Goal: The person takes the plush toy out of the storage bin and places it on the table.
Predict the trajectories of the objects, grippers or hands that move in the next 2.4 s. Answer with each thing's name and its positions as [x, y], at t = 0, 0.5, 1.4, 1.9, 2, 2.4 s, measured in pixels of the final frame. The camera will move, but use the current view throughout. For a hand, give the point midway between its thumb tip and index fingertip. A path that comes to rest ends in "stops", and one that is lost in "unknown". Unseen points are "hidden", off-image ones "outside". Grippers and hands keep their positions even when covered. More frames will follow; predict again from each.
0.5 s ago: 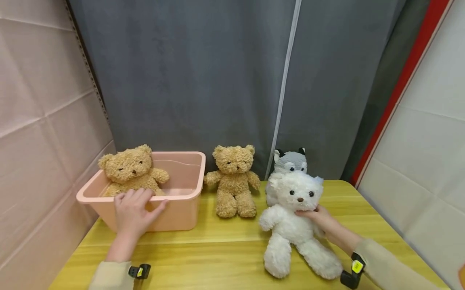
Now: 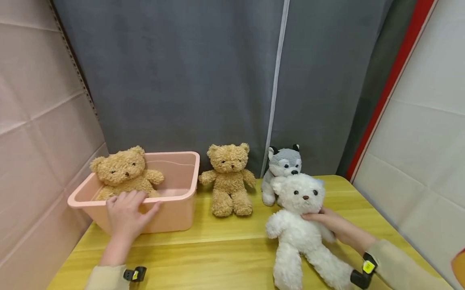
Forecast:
right hand: [308, 213] [309, 211] [319, 186] [256, 143] [238, 139] [188, 138]

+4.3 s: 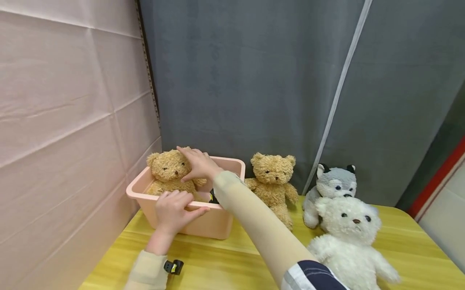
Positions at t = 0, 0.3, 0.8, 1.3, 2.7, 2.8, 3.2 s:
brown teddy bear: [172, 176] [172, 176] [172, 176] [172, 176] [179, 181] [179, 181] [182, 178]
right hand: [176, 165] [176, 170] [178, 177] [180, 179] [178, 173] [178, 172] [178, 166]

